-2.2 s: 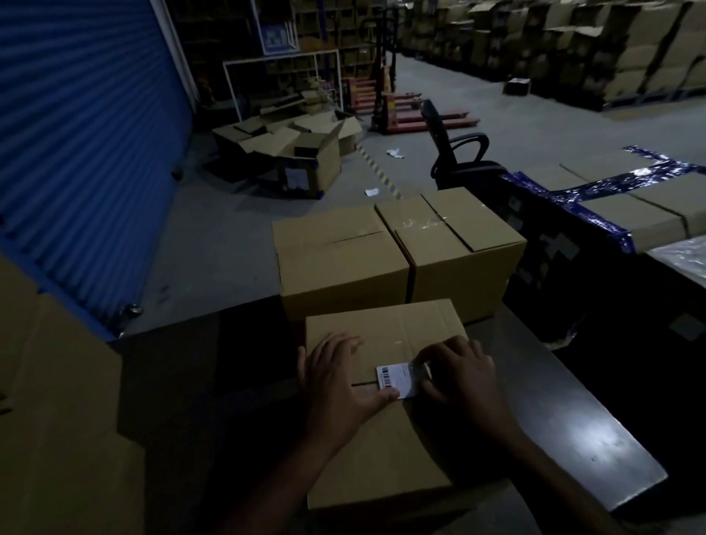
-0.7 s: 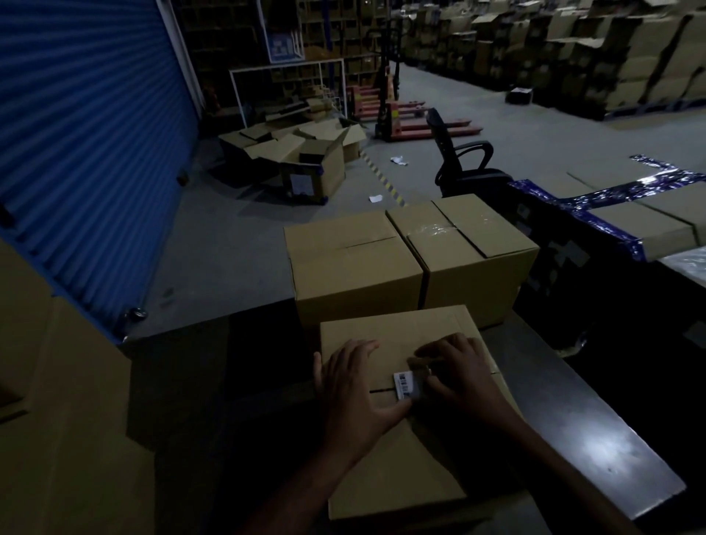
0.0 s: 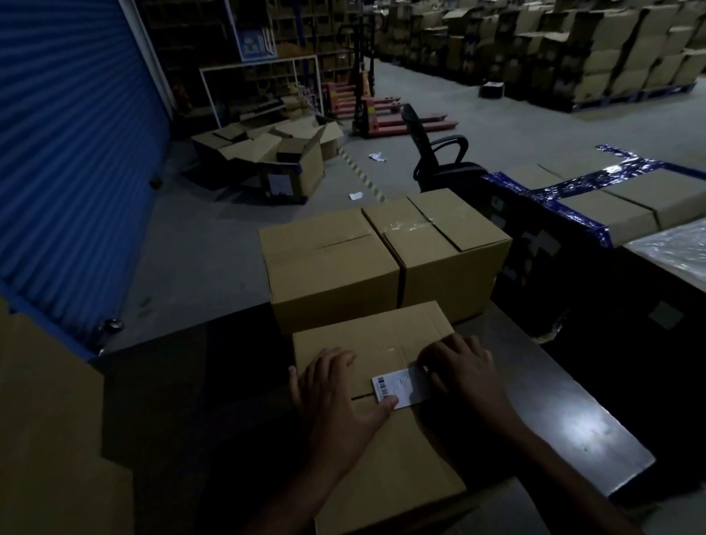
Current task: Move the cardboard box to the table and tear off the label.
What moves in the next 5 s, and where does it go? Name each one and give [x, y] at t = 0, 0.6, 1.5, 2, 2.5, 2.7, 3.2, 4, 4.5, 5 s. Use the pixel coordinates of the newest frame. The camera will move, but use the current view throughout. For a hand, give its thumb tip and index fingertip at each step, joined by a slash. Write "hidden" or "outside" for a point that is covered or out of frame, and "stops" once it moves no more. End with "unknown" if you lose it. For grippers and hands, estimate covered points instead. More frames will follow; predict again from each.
white barcode label: [399, 387] [396, 389] [396, 390] [396, 390] [399, 387] [398, 389] [397, 389] [511, 433] outside outside
left hand: [394, 396]/[357, 356] [402, 404]/[360, 361] [404, 404]/[357, 362] [403, 406]/[359, 364] [350, 372]/[353, 365] [331, 377]/[348, 364] [329, 381]/[346, 364] [443, 412]/[440, 386] outside outside
right hand: [419, 370]/[416, 359] [412, 363]/[412, 354] [408, 358]/[414, 356] [407, 347]/[409, 353] [407, 374]/[406, 364] [409, 379]/[407, 367] [406, 380]/[404, 370] [530, 439]/[530, 415] outside outside

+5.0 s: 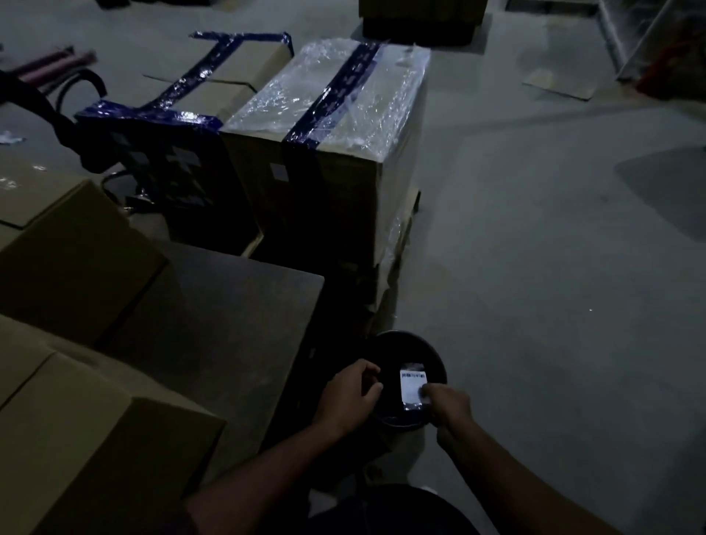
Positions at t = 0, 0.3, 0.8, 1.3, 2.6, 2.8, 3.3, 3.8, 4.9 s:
brown cardboard box: [88, 436] [88, 436] [88, 436] [44, 465] outside outside outside outside outside
white barcode label: [414, 389] [393, 368] hidden hidden hidden hidden hidden hidden hidden
left hand: [380, 386]/[379, 373] [379, 369]/[377, 358] [237, 338]/[225, 320] outside unknown
right hand: [420, 396]/[420, 395] [411, 394]/[410, 398] [253, 336]/[252, 336] [51, 425]/[45, 390] outside outside outside outside unknown

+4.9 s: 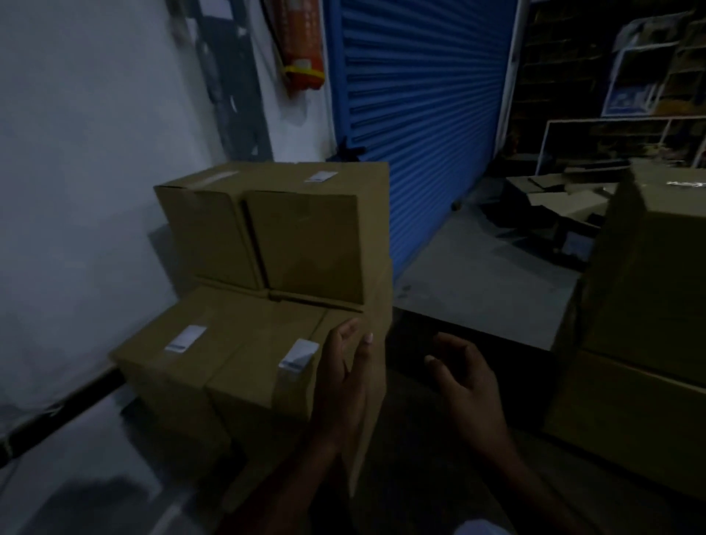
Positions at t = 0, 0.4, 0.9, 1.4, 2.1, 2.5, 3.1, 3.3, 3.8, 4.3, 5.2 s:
brown cardboard box: [292, 392] [292, 392] [285, 389] [327, 423] outside outside outside outside outside outside outside
white barcode label: [298, 355] [298, 355] [298, 355] [349, 389] outside outside outside stops
left hand: [367, 330]/[362, 317] [253, 357]/[245, 349] [259, 381]/[235, 357] [297, 401]/[271, 376] outside/[525, 480] outside outside outside outside outside outside
right hand: [427, 359]/[435, 334] [323, 377]/[344, 354] [319, 398]/[349, 367] [364, 438]/[390, 409] outside outside outside outside outside outside outside

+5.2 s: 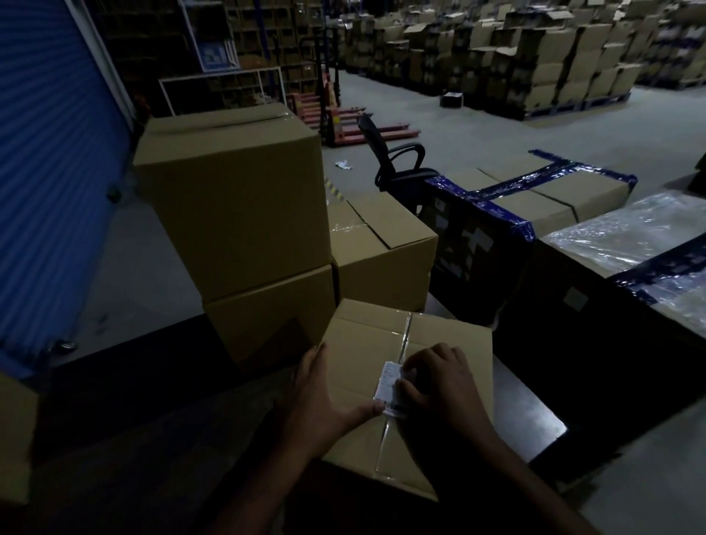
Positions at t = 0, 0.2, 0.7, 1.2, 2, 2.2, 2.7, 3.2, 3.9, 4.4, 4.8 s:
white barcode label: [392, 389] [392, 389] [407, 386] [405, 384] stops
left hand: [387, 405]/[325, 339] [386, 403]/[328, 339] [366, 408]/[305, 358] [404, 388]/[344, 325] [401, 389]/[349, 332] [401, 388]/[349, 333] [389, 353]/[352, 307] [399, 376]/[333, 321] [399, 377]/[333, 321] [400, 377]/[332, 321] [368, 383]/[301, 337]
right hand: [397, 384]/[405, 373] [410, 384]/[417, 371] [421, 360]/[418, 352] [412, 378]/[413, 363] [405, 372]/[407, 358] [404, 372]/[407, 361] [415, 405]/[424, 390] [410, 382]/[412, 367] [402, 372]/[406, 358] [425, 420]/[437, 391] [423, 390]/[423, 370]

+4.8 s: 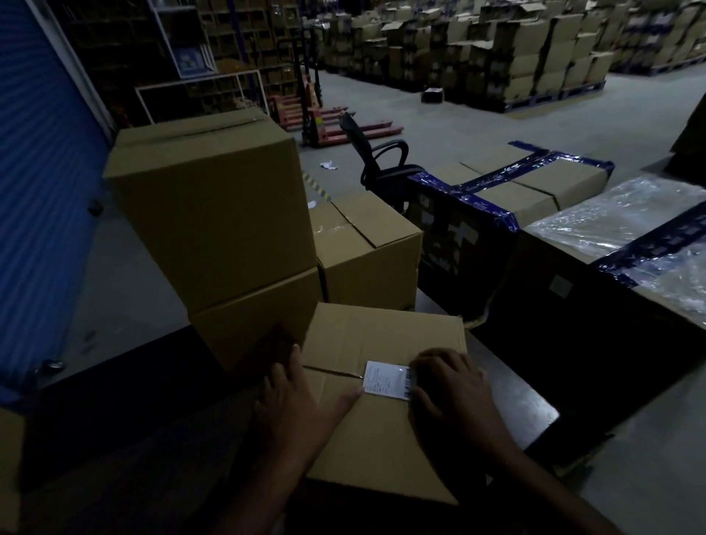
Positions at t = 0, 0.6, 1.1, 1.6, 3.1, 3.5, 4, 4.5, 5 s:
left hand: [359, 384]/[290, 342] [386, 381]/[321, 329] [387, 380]/[320, 329] [384, 378]/[320, 330] [372, 365]/[322, 330] [369, 364]/[322, 330] [367, 363]/[323, 333] [339, 359]/[323, 331] [330, 355]/[323, 327]
right hand: [414, 388]/[413, 367] [407, 378]/[415, 366] [406, 380]/[416, 369] [409, 372]/[420, 373] [404, 369]/[413, 370] [396, 365]/[407, 369] [388, 365]/[397, 364] [378, 366]/[380, 362] [374, 367]/[376, 370]

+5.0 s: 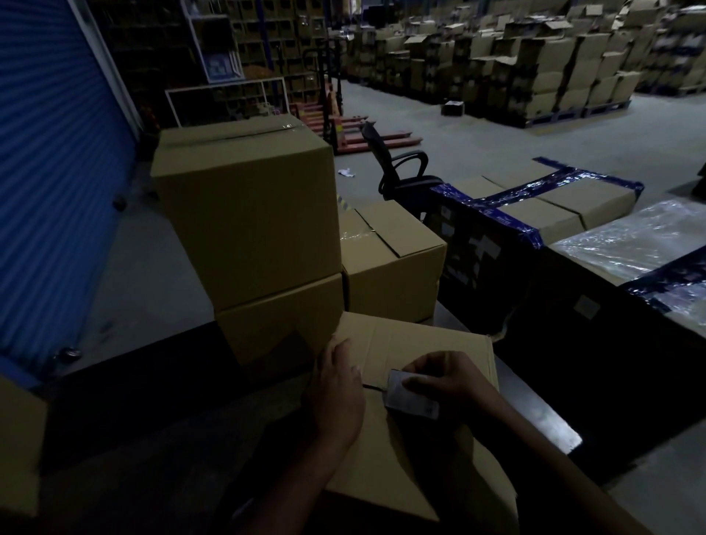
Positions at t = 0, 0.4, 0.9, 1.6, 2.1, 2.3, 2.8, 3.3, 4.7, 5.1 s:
brown cardboard box: [414, 421] [404, 417] [391, 416] [388, 420] [388, 420] [388, 420] [388, 420] [391, 429] hidden [489, 179]
white barcode label: [413, 395] [437, 385] [549, 462] outside hidden hidden hidden hidden hidden hidden
left hand: [355, 362]/[348, 333] [353, 355]/[348, 327] [456, 408]/[460, 379] outside outside outside [587, 481]/[572, 440] [374, 412]/[352, 374] unknown
right hand: [401, 377]/[403, 381] [434, 370]/[436, 372] [559, 454]/[556, 453] outside outside outside [550, 460]/[549, 453] [465, 432]/[483, 409] unknown

